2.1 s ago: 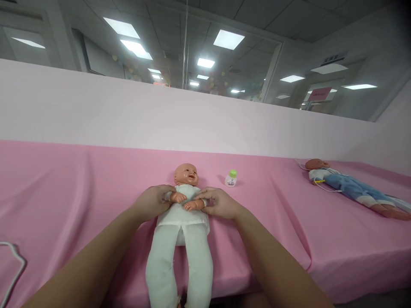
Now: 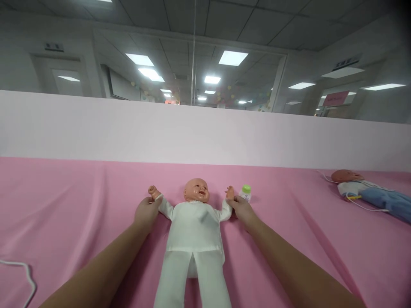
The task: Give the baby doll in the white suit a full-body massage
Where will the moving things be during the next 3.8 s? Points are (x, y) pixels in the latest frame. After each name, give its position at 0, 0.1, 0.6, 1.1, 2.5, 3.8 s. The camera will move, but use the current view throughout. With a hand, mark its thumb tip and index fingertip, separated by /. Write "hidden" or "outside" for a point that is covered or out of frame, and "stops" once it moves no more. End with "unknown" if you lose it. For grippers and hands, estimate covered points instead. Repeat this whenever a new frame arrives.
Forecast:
baby doll in white suit: (195, 235) (194, 234) (196, 236) (195, 235) (196, 234) (192, 208)
left hand: (161, 197)/(158, 204) (162, 197)/(159, 203) (182, 219)/(186, 214) unknown
right hand: (228, 198)/(228, 201) (227, 199)/(228, 199) (219, 223)/(205, 219) (231, 201)/(231, 198) (225, 200)/(226, 190) (229, 194)/(235, 189)

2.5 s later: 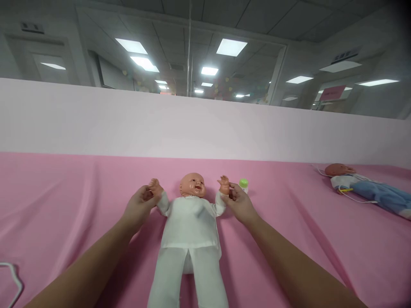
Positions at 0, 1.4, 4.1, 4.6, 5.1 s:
baby doll in white suit: (191, 231) (187, 204) (193, 213) (192, 213) (198, 213)
left hand: (161, 195)/(159, 192) (157, 193)/(150, 185) unknown
right hand: (221, 196)/(222, 186) (225, 189)/(231, 184) (228, 194)/(227, 184) (228, 194)/(226, 186) (220, 196)/(219, 183)

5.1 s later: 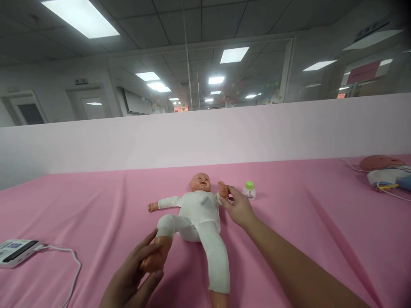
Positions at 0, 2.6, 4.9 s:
left hand: (158, 267)/(159, 243) (158, 269)/(157, 250) (173, 223)/(172, 213)
right hand: (223, 198)/(221, 185) (230, 193)/(233, 186) (219, 203)/(216, 193)

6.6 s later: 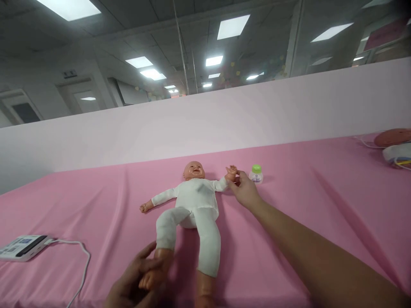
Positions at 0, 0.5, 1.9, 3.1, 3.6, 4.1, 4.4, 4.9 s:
baby doll in white suit: (195, 199) (196, 200) (194, 199) (187, 204) (196, 201) (185, 203) (189, 200) (185, 201)
left hand: (162, 280)/(160, 259) (164, 275)/(161, 257) (181, 250)/(184, 236) (139, 235)/(143, 225) (148, 210)/(150, 208) (169, 182)/(171, 178) (184, 186)/(186, 185) (170, 183)/(175, 180)
right hand: (228, 181)/(231, 174) (229, 180)/(232, 175) (213, 201)/(205, 196) (241, 214)/(241, 200) unknown

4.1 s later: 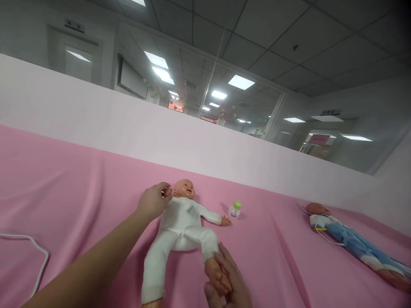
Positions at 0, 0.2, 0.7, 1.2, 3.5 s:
left hand: (169, 195)/(169, 191) (181, 203)/(181, 202) (168, 195)/(170, 194) (167, 197)/(166, 196) (156, 193)/(153, 199)
right hand: (209, 280)/(215, 253) (199, 240)/(203, 223) (201, 238)/(205, 223) (200, 301)/(201, 276) outside/(200, 300)

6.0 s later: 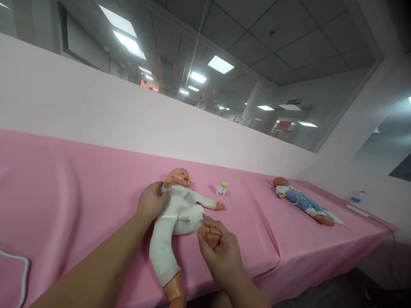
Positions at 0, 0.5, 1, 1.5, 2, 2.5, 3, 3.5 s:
left hand: (166, 192)/(165, 187) (162, 188)/(160, 186) (151, 185)/(149, 191) (168, 198)/(173, 189) (151, 182)/(150, 187) (140, 184)/(119, 181) (143, 188)/(129, 181) (145, 188)/(139, 178)
right hand: (201, 236)/(201, 221) (191, 225)/(191, 211) (202, 281)/(200, 259) (188, 213)/(189, 204) (211, 269)/(209, 251) (210, 302)/(211, 269) (219, 258)/(212, 255) (194, 195)/(194, 202)

